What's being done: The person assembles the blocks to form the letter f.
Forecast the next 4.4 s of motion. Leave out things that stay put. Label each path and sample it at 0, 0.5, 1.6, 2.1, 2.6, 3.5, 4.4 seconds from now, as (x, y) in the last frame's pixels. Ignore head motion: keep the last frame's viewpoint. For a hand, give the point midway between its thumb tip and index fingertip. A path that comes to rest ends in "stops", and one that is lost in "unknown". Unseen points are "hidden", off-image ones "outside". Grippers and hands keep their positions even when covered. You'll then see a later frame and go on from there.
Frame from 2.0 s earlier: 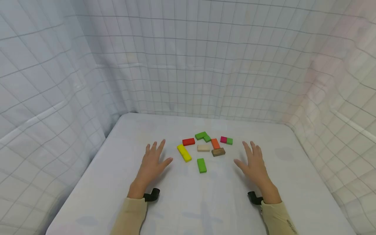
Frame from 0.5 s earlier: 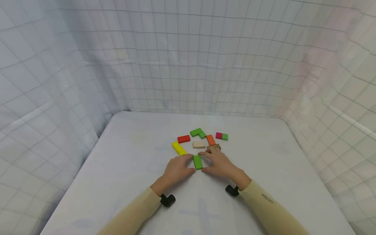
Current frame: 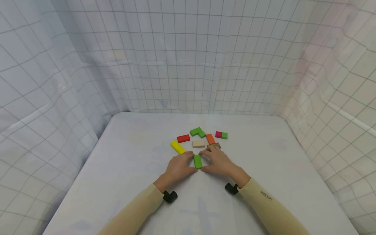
green rectangular block: (198, 161) (197, 165) (197, 170) stops
left hand: (190, 163) (190, 166) (189, 170) (188, 169) (189, 175) (189, 182) (188, 182)
right hand: (194, 163) (194, 167) (194, 171) (196, 164) (187, 145) (172, 145) (170, 147)

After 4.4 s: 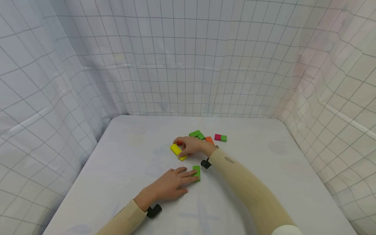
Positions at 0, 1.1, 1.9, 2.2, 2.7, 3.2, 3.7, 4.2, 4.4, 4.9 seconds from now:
long yellow block: (178, 151) (178, 153) (188, 144) (192, 145) (196, 152) (196, 155) stops
right hand: (170, 150) (169, 151) (178, 142) (184, 142) (188, 148) (188, 151) (188, 152) stops

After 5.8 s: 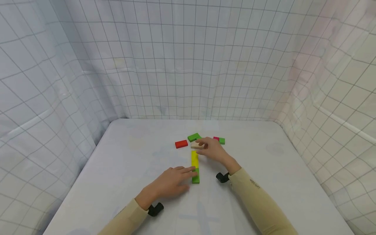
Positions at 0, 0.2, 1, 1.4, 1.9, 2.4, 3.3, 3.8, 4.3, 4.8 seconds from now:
right hand: (190, 147) (192, 143) (194, 145) (194, 145) (194, 145) (197, 146) (196, 141) (192, 138) (190, 137) (188, 139)

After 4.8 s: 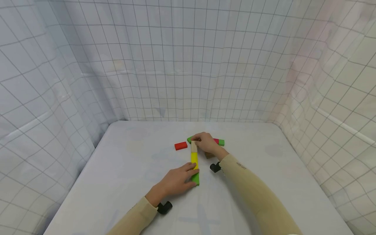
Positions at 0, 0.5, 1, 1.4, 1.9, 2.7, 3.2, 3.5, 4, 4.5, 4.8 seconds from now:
right hand: (187, 141) (186, 145) (185, 146) (185, 146) (185, 147) (187, 148) (188, 152) stops

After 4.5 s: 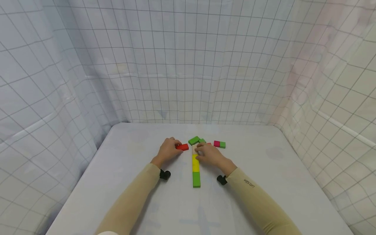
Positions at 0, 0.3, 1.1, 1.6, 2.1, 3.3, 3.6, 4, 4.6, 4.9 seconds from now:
left hand: (176, 148) (176, 148) (179, 148) (180, 148) (180, 149) (181, 151) (182, 153) (182, 154) (186, 157) (186, 159)

